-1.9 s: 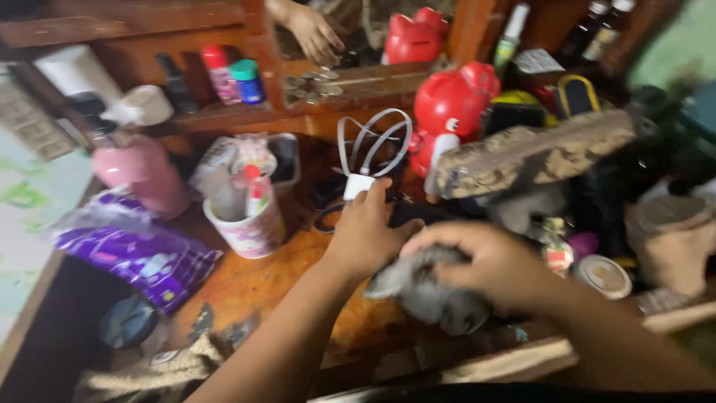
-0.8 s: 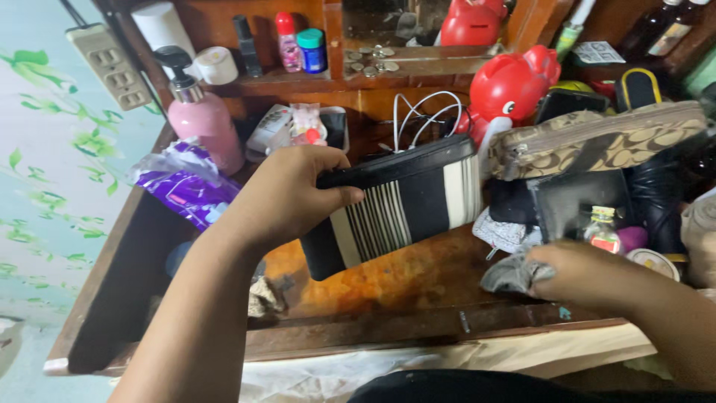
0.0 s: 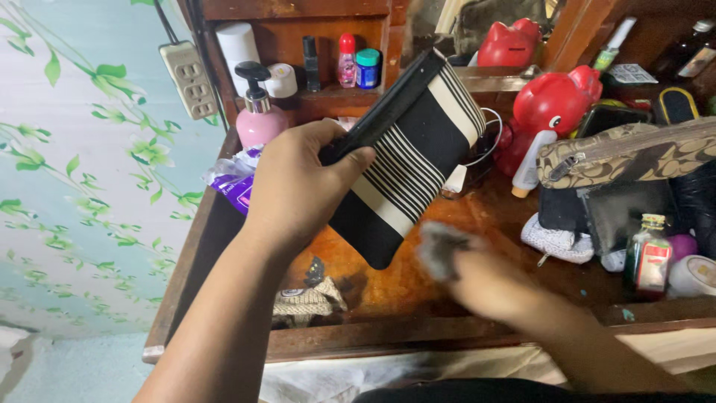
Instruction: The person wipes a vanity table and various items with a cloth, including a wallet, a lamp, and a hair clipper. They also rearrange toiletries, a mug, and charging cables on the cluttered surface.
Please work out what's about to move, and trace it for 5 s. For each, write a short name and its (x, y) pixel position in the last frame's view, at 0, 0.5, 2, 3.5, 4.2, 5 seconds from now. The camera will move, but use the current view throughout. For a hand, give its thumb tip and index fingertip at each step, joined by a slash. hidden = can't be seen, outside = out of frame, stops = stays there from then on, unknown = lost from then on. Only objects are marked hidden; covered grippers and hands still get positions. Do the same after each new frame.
gray cleaning cloth: (443, 249) (471, 248) (413, 253) (384, 199) (455, 215) (427, 279)
black and white striped wallet: (403, 162) (335, 181) (497, 125) (279, 167) (274, 164) (443, 190)
left hand: (366, 153)/(348, 156) (294, 160)/(291, 152) (425, 124)/(417, 100) (219, 181)/(224, 174) (224, 172)/(235, 168) (400, 176)/(402, 159)
right hand: (441, 278)/(433, 259) (463, 253)/(466, 244) (428, 273)/(421, 250) (387, 202)/(388, 187) (457, 225)/(449, 212) (450, 275)/(423, 256)

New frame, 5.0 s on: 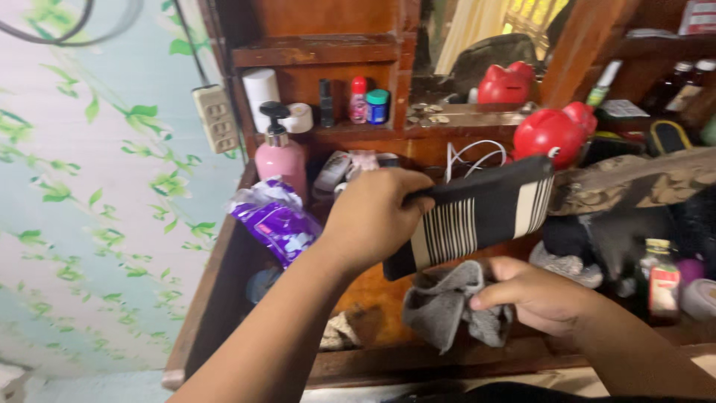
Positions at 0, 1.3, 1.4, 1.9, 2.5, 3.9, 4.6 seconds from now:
gray cleaning cloth: (453, 306) (589, 323) (587, 320) (541, 299) (542, 267) (538, 279) (541, 276)
black and white striped wallet: (470, 218) (484, 291) stops
brown patterned pouch: (632, 182) outside outside (561, 220) (511, 243) (446, 255) (446, 255)
white charger with cable: (472, 160) (472, 160) (472, 160) (472, 160) (472, 160) (477, 201) (470, 204)
left hand: (428, 205)/(429, 191) (669, 155)/(653, 145) (643, 153)/(627, 145) (515, 228)/(504, 221) (484, 246)/(470, 237) (526, 192)/(481, 162) (493, 175)/(487, 160)
right hand: (476, 302)/(448, 283) (697, 312)/(638, 289) (691, 307)/(632, 284) (617, 285)/(583, 270) (590, 265)/(567, 253) (610, 255)/(574, 242) (615, 249)/(579, 238)

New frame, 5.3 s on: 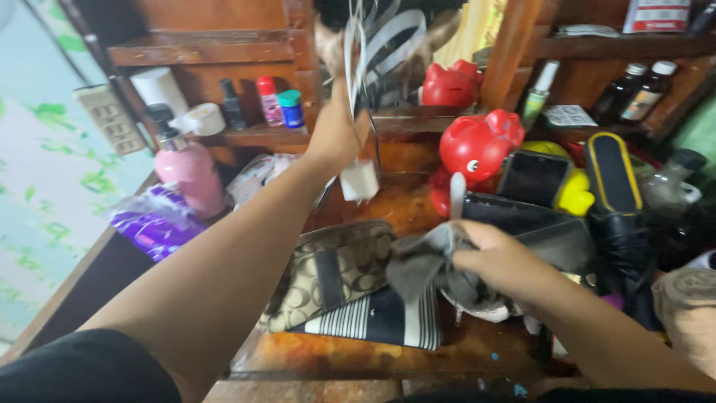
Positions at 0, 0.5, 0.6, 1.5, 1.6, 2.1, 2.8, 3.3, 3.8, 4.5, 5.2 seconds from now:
gray cleaning cloth: (434, 264) (396, 268) stops
brown patterned pouch: (330, 274) (330, 274) (330, 274) (322, 205) (327, 204) (206, 231) stops
white charger with cable: (359, 179) (199, 145) (162, 169) outside outside outside outside (78, 315) (117, 321) (84, 329) outside
black chargers with cables: (364, 140) (208, 171) (180, 190) outside outside outside outside (100, 285) (147, 271) (107, 278) (19, 307)
purple wipes pack: (157, 224) (157, 224) (157, 224) (157, 224) (157, 224) (157, 224) (66, 254) (77, 246) (69, 253) (50, 240) (65, 205)
round blue container with ribbon: (148, 306) (148, 306) (148, 306) (148, 306) (148, 306) (148, 306) (162, 280) (184, 261) (176, 275) (148, 256) (122, 224)
left hand: (365, 112)/(347, 85) (108, 13)/(118, 29) (47, 45)/(47, 39) outside outside outside outside (100, 235)/(86, 226) (133, 257)/(108, 231) (96, 296)/(86, 267) outside/(40, 359)
right hand: (453, 261)/(430, 243) (338, 234)/(332, 205) (304, 249)/(293, 215) (308, 180)/(313, 167) (313, 181)/(320, 168) (83, 265)/(89, 254) (66, 319)/(90, 272) (37, 303)/(94, 260) (24, 323)/(85, 275) outside/(65, 262) (33, 259)/(79, 225)

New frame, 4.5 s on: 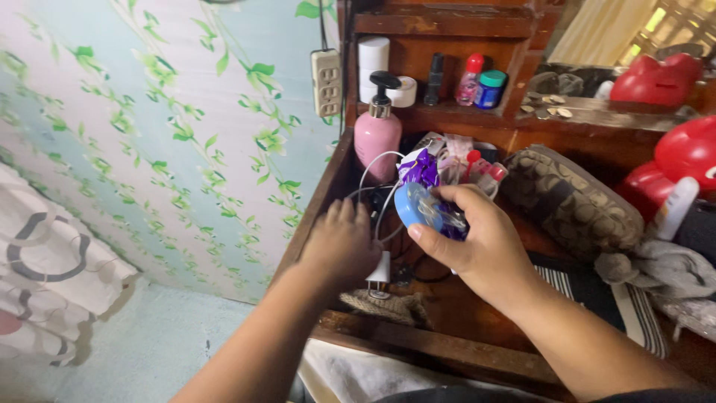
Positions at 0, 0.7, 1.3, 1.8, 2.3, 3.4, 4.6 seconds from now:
white charger with cable: (378, 266) (353, 250) (353, 250) (353, 250) (363, 265) (383, 182) (441, 99)
black chargers with cables: (375, 224) (332, 236) (332, 236) (390, 218) (372, 221) (359, 224) (351, 260)
purple wipes pack: (425, 179) (380, 149) (418, 180) (435, 254) (461, 271) stops
round blue container with ribbon: (421, 209) (364, 175) (412, 195) (434, 301) (440, 314) stops
left hand: (376, 239)/(356, 211) (409, 301)/(407, 286) (379, 236)/(368, 243) (384, 201)/(370, 177) (370, 194)/(367, 194) (333, 111)/(340, 110) (380, 188)/(381, 199)
right hand: (415, 231)/(426, 202) (360, 195)/(381, 170) (409, 219)/(419, 194) (441, 323)/(432, 271) (410, 173)/(405, 146) outside/(419, 24) outside

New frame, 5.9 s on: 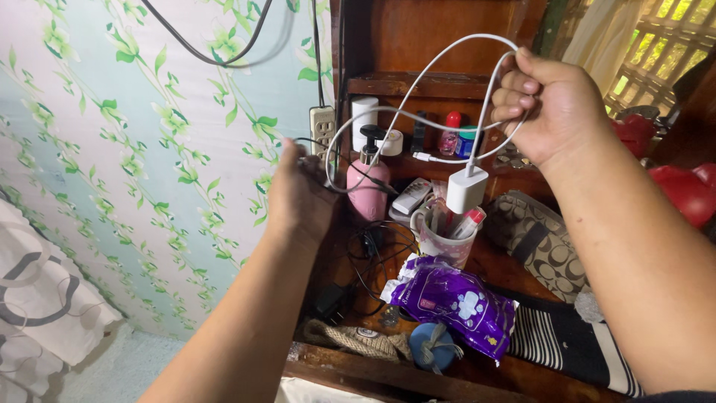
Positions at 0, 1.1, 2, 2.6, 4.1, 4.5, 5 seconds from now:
brown patterned pouch: (535, 244) (535, 244) (535, 244) (535, 244) (535, 244) (535, 244) (639, 250)
white charger with cable: (467, 189) (427, 238) (371, 271) (376, 272) (392, 272) stops
black chargers with cables: (358, 257) (348, 276) (346, 274) (384, 254) stops
purple wipes pack: (453, 305) (453, 305) (453, 305) (453, 305) (415, 254) (372, 287) (349, 293)
pink and white mug of toiletries: (445, 241) (445, 241) (445, 241) (445, 241) (445, 241) (445, 241) (474, 258)
left hand: (288, 139)/(308, 147) (356, 208)/(361, 227) (349, 239)/(341, 215) (370, 270)/(353, 255) (441, 245)/(434, 237) (383, 256)/(320, 240) (510, 262)/(488, 228)
right hand: (521, 52)/(517, 67) (457, 90)/(465, 102) (386, 188)/(383, 195) (382, 214)/(380, 207) (620, 328)/(599, 304) (580, 281)/(568, 265) (618, 254)/(618, 245)

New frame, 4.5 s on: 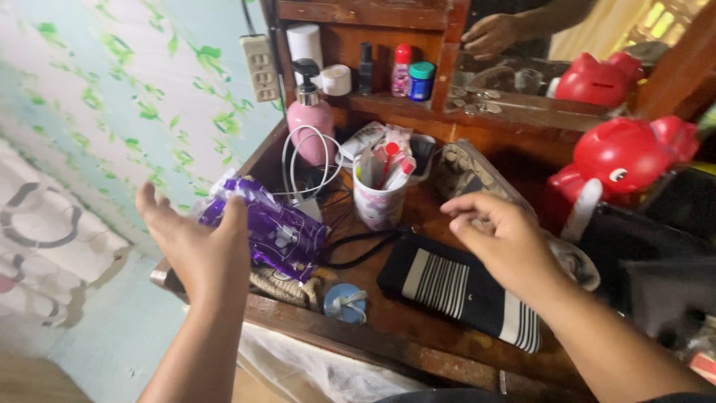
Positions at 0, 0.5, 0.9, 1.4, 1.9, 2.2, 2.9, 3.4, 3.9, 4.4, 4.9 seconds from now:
brown patterned pouch: (481, 179) (489, 198) (503, 285) (503, 313) (498, 305) stops
purple wipes pack: (268, 227) (250, 231) stops
pink and white mug of toiletries: (379, 198) (383, 198) (391, 186) (460, 170) (494, 158) (497, 153) (499, 131) stops
small white bottle with orange cap: (582, 209) (582, 209) (582, 209) (582, 209) (582, 209) (589, 208) (558, 145) (500, 113) (419, 120) (434, 117) (575, 75)
left hand: (237, 199)/(157, 182) (383, 205)/(364, 169) (412, 197)/(377, 150) (473, 163)/(438, 105) (507, 152)/(483, 110) (506, 146)/(480, 106) (560, 169)/(548, 138) (521, 133)/(511, 120) (436, 139)/(427, 137) (450, 134)/(441, 133) (537, 116)/(523, 99)
right hand: (457, 226)/(452, 209) (515, 197)/(521, 187) (557, 267)/(542, 255) (567, 298)/(529, 272) (598, 217)/(577, 219) (612, 190)/(630, 174) (591, 139)/(602, 130) (560, 84)/(547, 94) (464, 100)/(474, 93) (477, 75)/(469, 77) (601, 60)/(608, 48)

